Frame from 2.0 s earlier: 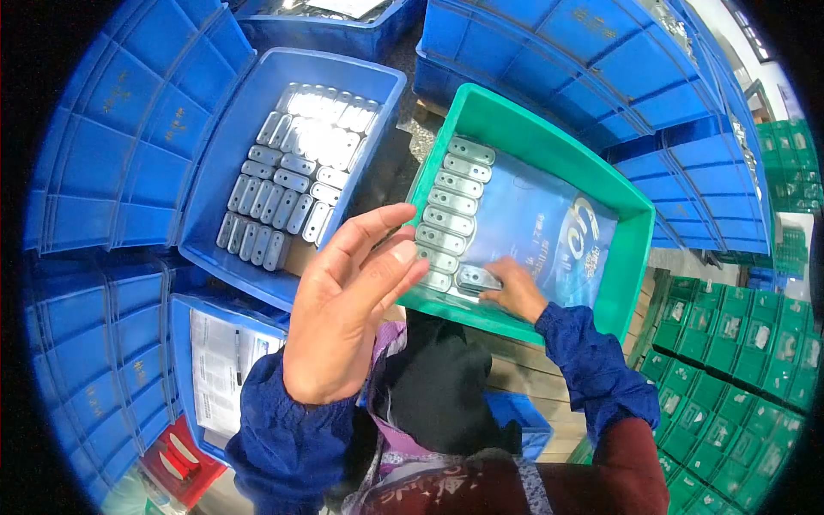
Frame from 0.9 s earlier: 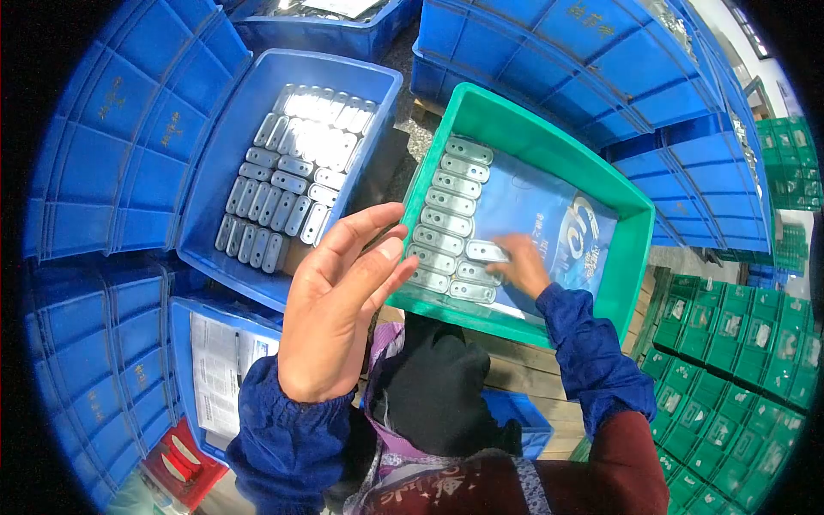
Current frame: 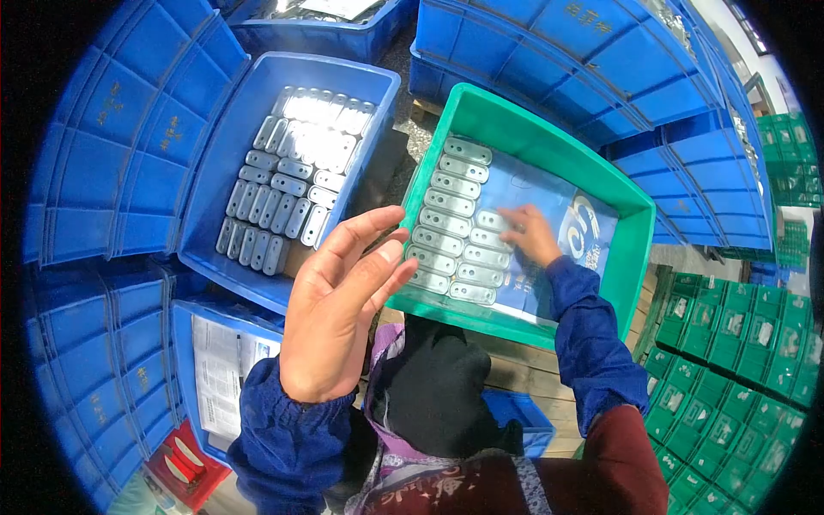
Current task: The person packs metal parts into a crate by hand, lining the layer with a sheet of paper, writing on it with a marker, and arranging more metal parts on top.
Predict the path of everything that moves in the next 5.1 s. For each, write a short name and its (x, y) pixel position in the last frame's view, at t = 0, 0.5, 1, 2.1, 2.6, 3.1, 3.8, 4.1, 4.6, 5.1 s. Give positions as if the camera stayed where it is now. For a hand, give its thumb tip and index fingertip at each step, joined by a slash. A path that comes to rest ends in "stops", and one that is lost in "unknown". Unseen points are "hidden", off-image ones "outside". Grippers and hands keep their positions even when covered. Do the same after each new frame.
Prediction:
left hand: (396, 245)/(401, 214) (394, 246)/(400, 215) (412, 246)/(416, 217) (387, 242)/(397, 214) (361, 255)/(378, 219) (364, 305)/(363, 255) (145, 372)/(137, 340) (138, 376)/(127, 348) (148, 371)/(131, 343) (208, 332)/(192, 292)
right hand: (505, 237)/(503, 211) (501, 233)/(509, 208) (498, 239)/(514, 214) (512, 201)/(515, 191) (478, 178)/(483, 180) (448, 131)/(453, 119) (303, 248)/(295, 234) (304, 246)/(301, 236) (311, 249)/(311, 238) (276, 266)/(282, 246)

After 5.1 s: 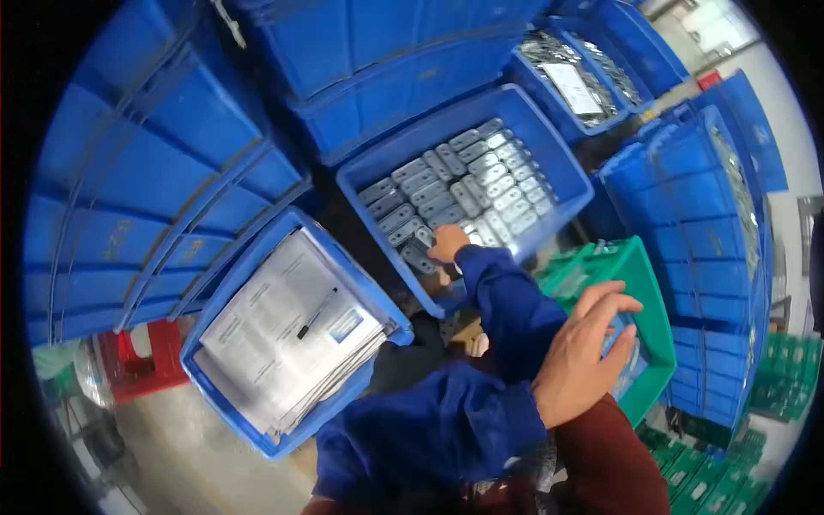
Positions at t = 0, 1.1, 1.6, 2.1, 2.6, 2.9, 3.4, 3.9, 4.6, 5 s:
small stack of oblong metal plates: (426, 238) hidden (611, 336) (605, 315) stops
small stack of oblong metal plates: (426, 238) hidden (615, 337) (610, 315) stops
small stack of oblong metal plates: (426, 238) hidden (616, 338) (611, 315) (615, 306) (621, 297) (636, 309) stops
small stack of oblong metal plates: (426, 238) hidden (607, 335) (602, 313) (607, 304) (613, 293) (590, 370) (573, 387) stops
small stack of oblong metal plates: (426, 238) hidden (608, 335) (602, 313) (607, 304) (614, 293) (590, 370) (574, 386) (581, 375) (582, 378)
small stack of oblong metal plates: (426, 237) hidden (605, 334) (599, 311) (604, 302) (611, 292) (586, 370) (570, 385) (576, 374) (588, 364)
left hand: (622, 328)/(628, 301) (658, 359)/(654, 323) (669, 330)/(663, 306) (664, 333)/(663, 314) (665, 336)/(660, 316) (661, 338)/(664, 319) (664, 338)/(663, 321) stops
right hand: (423, 257)/(436, 245) (638, 360)/(645, 342) (607, 346)/(614, 332) (602, 324)/(608, 311) (607, 315)/(613, 300) (611, 305)/(621, 296) (590, 379)/(599, 364) (576, 396)/(581, 382) (581, 386)/(587, 370) (592, 374)/(600, 358)

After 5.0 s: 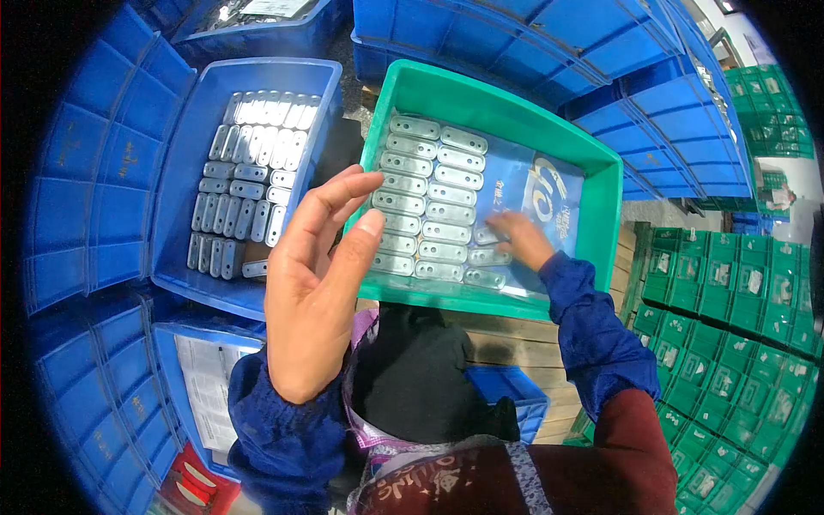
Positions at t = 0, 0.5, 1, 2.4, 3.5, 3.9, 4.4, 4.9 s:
stack of oblong metal plates: (256, 268) (256, 268) (256, 268) (256, 268) (256, 268) (251, 269) (229, 280) (417, 226)
left hand: (377, 221)/(378, 183) (377, 221)/(380, 185) (380, 225)/(381, 186) (408, 221)/(409, 186) (363, 345)/(342, 282) (155, 328)/(135, 290) (168, 315)/(155, 282) (433, 221)/(410, 190)
right hand: (500, 245)/(495, 220) (480, 272)/(475, 263) (493, 267)/(490, 263) (507, 263)/(517, 260) (298, 212)/(292, 198) (271, 278)/(267, 267) (243, 289)/(242, 277) (426, 301)/(410, 246)

